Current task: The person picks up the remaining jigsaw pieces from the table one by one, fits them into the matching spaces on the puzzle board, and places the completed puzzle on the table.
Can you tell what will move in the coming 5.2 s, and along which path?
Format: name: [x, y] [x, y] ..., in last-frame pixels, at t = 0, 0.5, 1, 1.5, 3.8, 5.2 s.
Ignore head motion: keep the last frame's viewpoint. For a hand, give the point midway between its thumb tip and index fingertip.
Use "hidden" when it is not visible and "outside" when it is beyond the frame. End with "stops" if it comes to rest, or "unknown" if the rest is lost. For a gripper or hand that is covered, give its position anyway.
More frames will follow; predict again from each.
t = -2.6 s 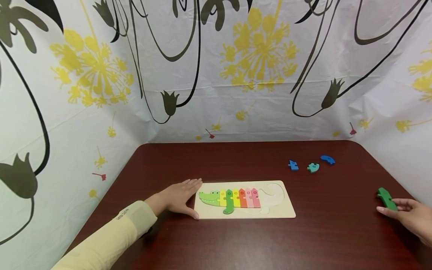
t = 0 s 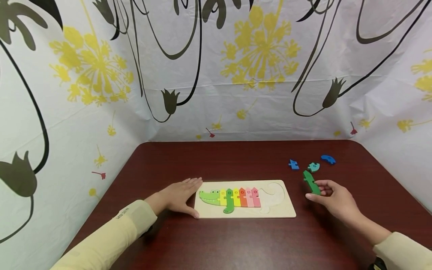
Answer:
dark green leg puzzle piece: [311, 182] [294, 186] [280, 189] [270, 192] [264, 198] [263, 198]
right hand: [314, 189] [297, 192] [283, 196] [273, 199] [266, 207] [266, 207]

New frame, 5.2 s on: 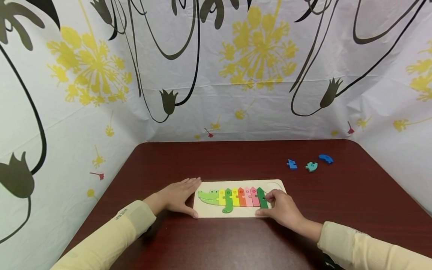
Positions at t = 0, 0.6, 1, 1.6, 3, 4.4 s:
right hand: [265, 206] [267, 201] [273, 192] [286, 176] [297, 161] [295, 165]

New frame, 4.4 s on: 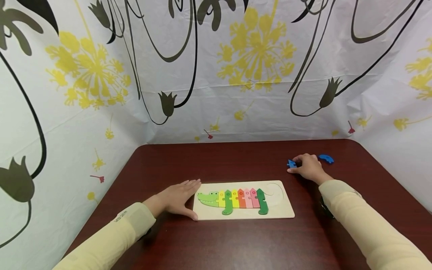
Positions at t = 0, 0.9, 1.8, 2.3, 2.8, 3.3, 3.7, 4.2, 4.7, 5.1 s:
small blue puzzle piece: [292, 164] [294, 163] [293, 164] [292, 165] [292, 168] [289, 172] [287, 175] [283, 180] [278, 185] [274, 190]
right hand: [295, 165] [297, 164] [296, 165] [295, 166] [294, 169] [292, 172] [289, 176] [285, 181] [280, 187] [277, 192]

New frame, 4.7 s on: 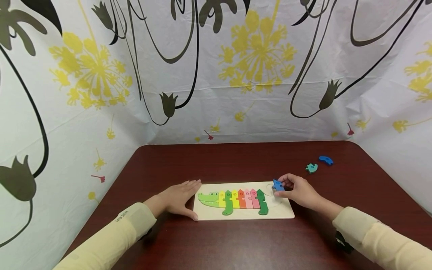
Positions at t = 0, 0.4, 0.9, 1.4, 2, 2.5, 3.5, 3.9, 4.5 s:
small blue puzzle piece: [278, 186] [274, 190] [272, 195] [271, 197] [269, 198] stops
right hand: [281, 188] [277, 193] [274, 198] [273, 200] [272, 202] [272, 202] [271, 202] [272, 199] [277, 190]

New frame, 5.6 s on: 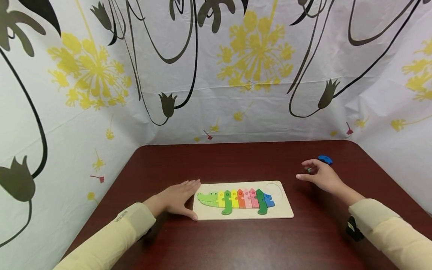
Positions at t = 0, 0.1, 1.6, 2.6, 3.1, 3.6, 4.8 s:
right hand: [304, 169] [306, 168] [317, 168] [315, 167] stops

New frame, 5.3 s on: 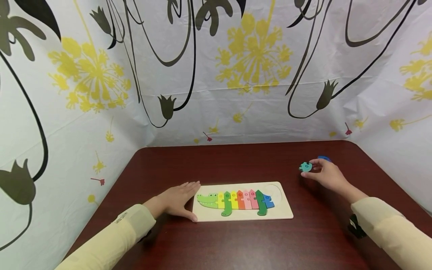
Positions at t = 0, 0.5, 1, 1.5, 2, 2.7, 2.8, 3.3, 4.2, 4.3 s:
teal puzzle piece: [306, 167] [301, 171] [295, 176] [290, 183] [283, 190] [278, 195] stops
right hand: [310, 167] [305, 171] [299, 177] [294, 184] [287, 192] [281, 198] stops

